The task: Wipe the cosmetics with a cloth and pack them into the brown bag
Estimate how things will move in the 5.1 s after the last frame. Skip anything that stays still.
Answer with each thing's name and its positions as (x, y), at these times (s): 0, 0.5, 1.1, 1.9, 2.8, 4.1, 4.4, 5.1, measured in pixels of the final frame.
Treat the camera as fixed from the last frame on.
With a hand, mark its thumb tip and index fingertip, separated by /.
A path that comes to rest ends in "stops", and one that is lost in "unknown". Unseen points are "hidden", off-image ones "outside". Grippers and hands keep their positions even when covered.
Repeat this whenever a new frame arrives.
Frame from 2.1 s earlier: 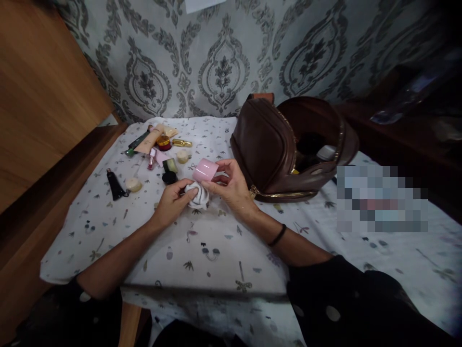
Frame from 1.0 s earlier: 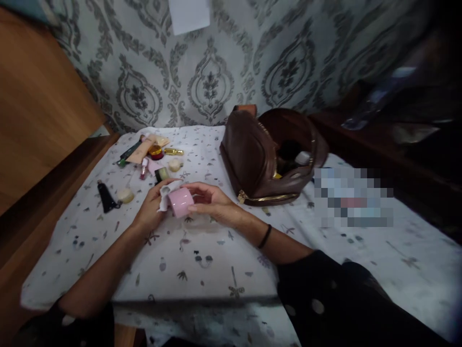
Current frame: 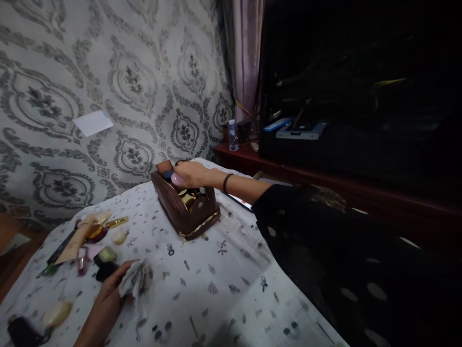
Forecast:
white cloth: (135, 281) (136, 279) (137, 279) (138, 280) (112, 275) hidden outside hidden
right hand: (176, 180)/(178, 178) (172, 184)/(172, 179) (171, 184)/(174, 181) (172, 184)/(175, 180) (132, 245)/(132, 254) (133, 258)/(133, 264) stops

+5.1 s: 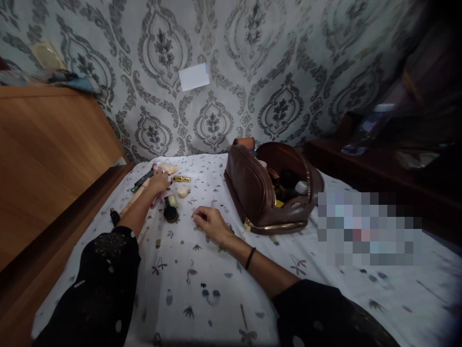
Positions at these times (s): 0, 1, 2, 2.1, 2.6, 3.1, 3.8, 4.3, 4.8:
white cloth: hidden (181, 242) (187, 221) (185, 219) (185, 225) (192, 234) (191, 236) (181, 238) (183, 235)
red jar with gold lid: hidden (193, 236) (192, 236) (192, 235) (197, 232) (203, 230) (200, 241) (195, 243) (202, 225)
left hand: (169, 182)/(167, 176) (186, 247)/(192, 223) (190, 221)/(190, 213) (187, 219)/(187, 214) (188, 222)/(188, 230) (202, 241)/(193, 218) (197, 232)/(196, 226) (187, 222)/(188, 222) unknown
right hand: (194, 217)/(193, 222) (205, 229)/(193, 215) (192, 251)/(196, 202) (192, 251)/(195, 203) (194, 248)/(194, 208) (197, 241)/(195, 224) (193, 248)/(189, 235) (189, 252)/(187, 237) (191, 240)/(198, 212)

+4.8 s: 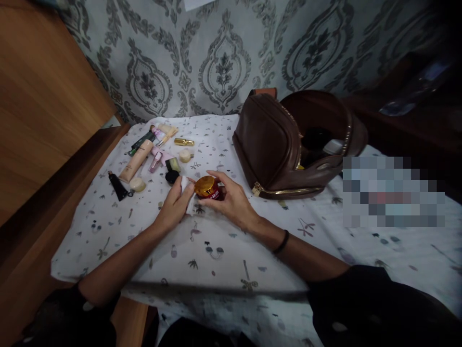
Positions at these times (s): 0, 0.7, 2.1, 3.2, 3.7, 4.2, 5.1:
white cloth: (188, 197) (191, 191) (187, 185) (191, 186) (193, 189) (184, 197) (184, 188)
red jar with gold lid: (208, 189) (208, 190) (202, 194) (202, 195) (204, 191) (197, 194) (203, 190)
right hand: (197, 202)/(204, 175) (197, 202)/(201, 181) (202, 199)/(202, 186) (204, 198)/(203, 181) (197, 207)/(203, 180) (196, 208)/(199, 184) (201, 199)/(198, 178)

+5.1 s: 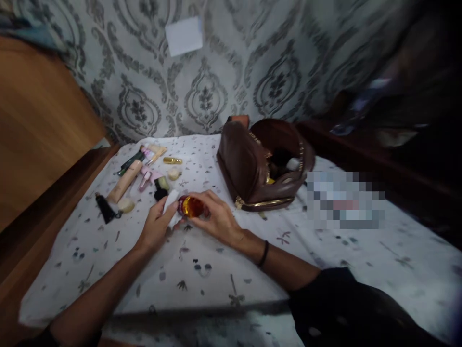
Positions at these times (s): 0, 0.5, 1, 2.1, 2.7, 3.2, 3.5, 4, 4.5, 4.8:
white cloth: (172, 205) (176, 217) (178, 215) (180, 218) (183, 220) (149, 189) (155, 183) (160, 187) (167, 193) (166, 195)
red jar with gold lid: (190, 206) (210, 206) (307, 128) (262, 149) (263, 151) (264, 154) (264, 154) (264, 154) hidden hidden
green jar with dark lid: (161, 183) (161, 183) (161, 183) (161, 183) (161, 183) (161, 183) (161, 183) (169, 187) (178, 189) (177, 188)
left hand: (181, 201)/(181, 202) (187, 203)/(180, 205) (188, 206)/(179, 208) (190, 207)/(184, 208) (185, 201)/(185, 211) (154, 179)/(156, 176) (166, 183)/(160, 181) (170, 189)/(167, 181) (177, 207)/(176, 182) (175, 210)/(173, 190)
right hand: (188, 215)/(185, 195) (204, 221)/(203, 189) (290, 141)/(299, 119) (265, 150)/(259, 147) (252, 138)/(253, 147) (186, 204)/(181, 199) (187, 205)/(182, 204) (187, 205)/(183, 193) (180, 200)/(178, 185) (176, 199)/(178, 185)

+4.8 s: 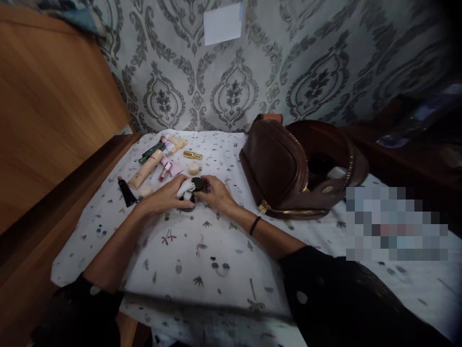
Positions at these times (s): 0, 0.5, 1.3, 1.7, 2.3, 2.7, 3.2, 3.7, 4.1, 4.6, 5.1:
white cloth: (186, 189) (172, 185) (204, 194) (194, 193) (205, 197) (195, 199) (203, 199) (201, 197) (199, 195) (193, 198) (202, 197)
green jar with dark lid: (198, 184) (198, 188) (209, 202) (204, 201) (212, 198) (205, 200) (213, 199) (203, 199) (209, 197) (204, 198) (211, 192)
left hand: (194, 206)/(193, 185) (180, 196)/(176, 184) (203, 194)/(208, 193) (199, 188)/(201, 185) (203, 187)/(208, 191) (199, 185)/(201, 187) (212, 193)/(208, 191) unknown
right hand: (195, 195)/(197, 181) (195, 197)/(198, 185) (201, 209)/(204, 198) (199, 210)/(204, 198) (201, 208)/(206, 190) (199, 214)/(202, 192) (205, 206)/(203, 188) (200, 211)/(202, 189) (202, 205)/(210, 190) (201, 209)/(203, 190) (212, 189)/(210, 202)

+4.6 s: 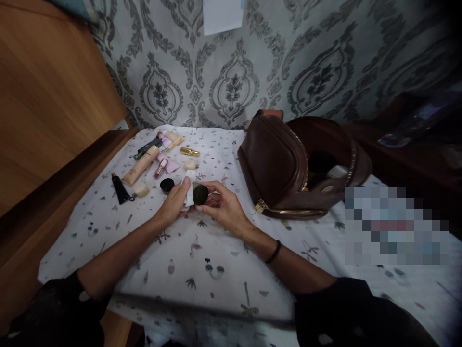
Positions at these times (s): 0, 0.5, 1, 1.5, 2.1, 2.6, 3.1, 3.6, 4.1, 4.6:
white cloth: (188, 195) (198, 194) (194, 194) (189, 193) (188, 196) (196, 192) (184, 206) (196, 203) stops
green jar with dark lid: (199, 195) (207, 190) (204, 192) (201, 194) (200, 199) (206, 202) (198, 202) (343, 136) (334, 171) (329, 172)
left hand: (191, 177)/(194, 195) (207, 198)/(200, 181) (203, 195)/(197, 186) (194, 183)/(197, 190) (194, 180)/(198, 197) (205, 190)/(205, 189) (200, 183)/(192, 194) (209, 187)/(197, 204) (209, 189)/(197, 204) (212, 191)/(199, 207)
right hand: (195, 206)/(199, 187) (207, 186)/(206, 199) (203, 189)/(201, 197) (195, 206)/(197, 186) (196, 209)/(197, 190) (201, 212)/(203, 195) (190, 215)/(195, 195) (318, 154)/(339, 126) (333, 180)/(324, 161) (321, 183)/(308, 169)

